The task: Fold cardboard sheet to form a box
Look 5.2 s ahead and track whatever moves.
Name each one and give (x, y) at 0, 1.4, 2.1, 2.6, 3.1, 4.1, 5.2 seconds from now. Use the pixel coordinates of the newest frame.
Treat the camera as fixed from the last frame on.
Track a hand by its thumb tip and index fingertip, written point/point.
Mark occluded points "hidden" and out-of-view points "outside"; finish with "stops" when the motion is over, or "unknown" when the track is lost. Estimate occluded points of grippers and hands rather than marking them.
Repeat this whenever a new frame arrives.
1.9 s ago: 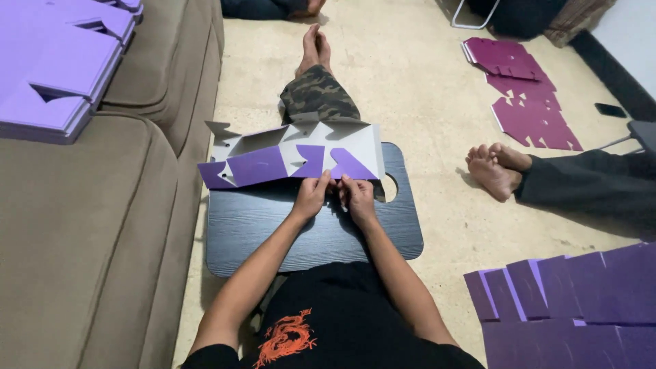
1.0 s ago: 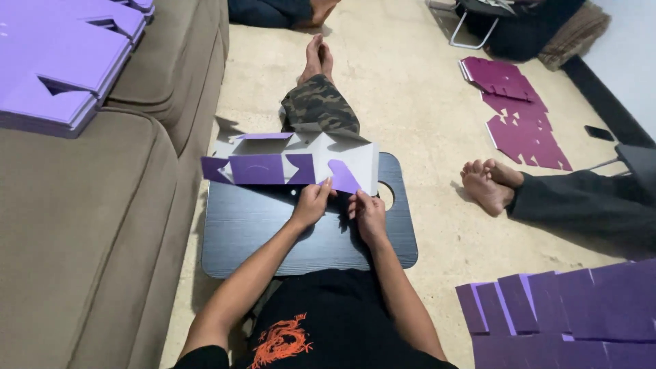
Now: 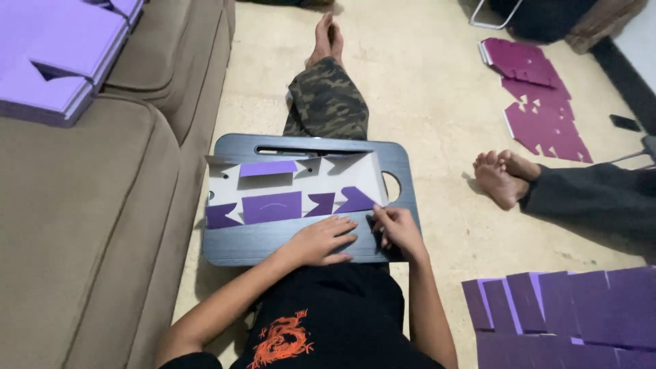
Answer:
purple die-cut cardboard box sheet: (297, 189) (289, 186) (274, 197) (274, 201) (277, 199) (275, 204) (274, 204)
left hand: (352, 259)/(357, 238) (357, 188)/(353, 182) (339, 209)/(353, 179) (344, 201)/(345, 172) (346, 203)/(340, 179) (347, 203)/(350, 170) (345, 203)/(347, 174)
right hand: (375, 205)/(372, 221) (368, 207)/(372, 197) (352, 199)/(351, 199) (346, 161)/(349, 163) (346, 160)/(346, 162) (356, 175)/(356, 179) (363, 200)/(364, 200)

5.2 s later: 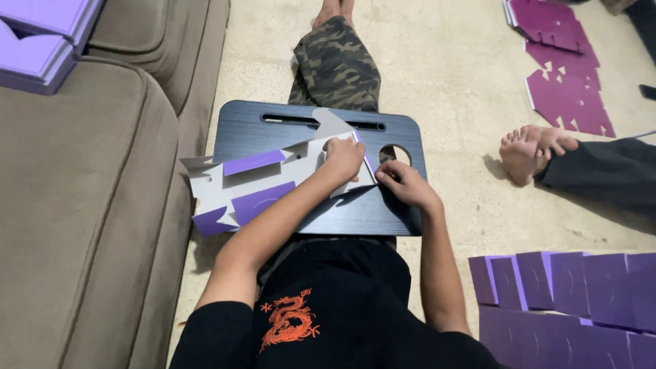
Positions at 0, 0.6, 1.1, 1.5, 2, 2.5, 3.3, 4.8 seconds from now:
purple die-cut cardboard box sheet: (282, 177) (293, 176) (304, 171) (396, 121) (351, 135) (352, 156) (345, 161) (306, 159)
left hand: (355, 177)/(358, 147) (319, 192)/(319, 170) (303, 187)/(302, 185) (370, 135)/(380, 120) (346, 153)/(345, 136) (357, 176)/(335, 147) (376, 179)/(355, 154) (364, 195)/(367, 171)
right hand: (375, 175)/(376, 175) (390, 162)/(388, 157) (436, 160)/(432, 160) (338, 284)/(326, 277) (417, 222)/(397, 234) (467, 184)/(457, 196) (404, 186)/(393, 195) (375, 186)/(385, 166)

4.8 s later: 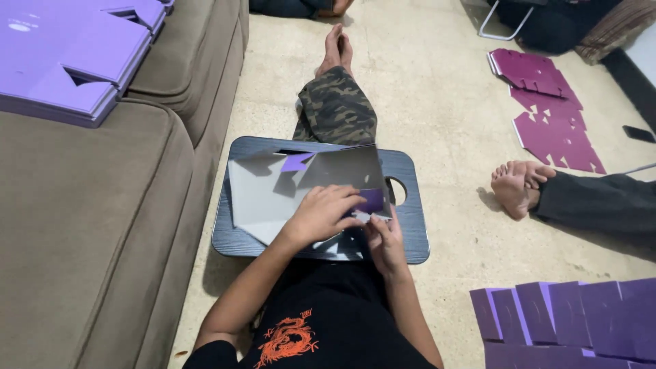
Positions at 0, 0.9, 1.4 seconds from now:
left hand: (361, 223)/(364, 200) (349, 188)/(354, 188) (349, 187)/(357, 188)
right hand: (372, 216)/(382, 197) (363, 196)/(370, 179) (366, 189)/(374, 180)

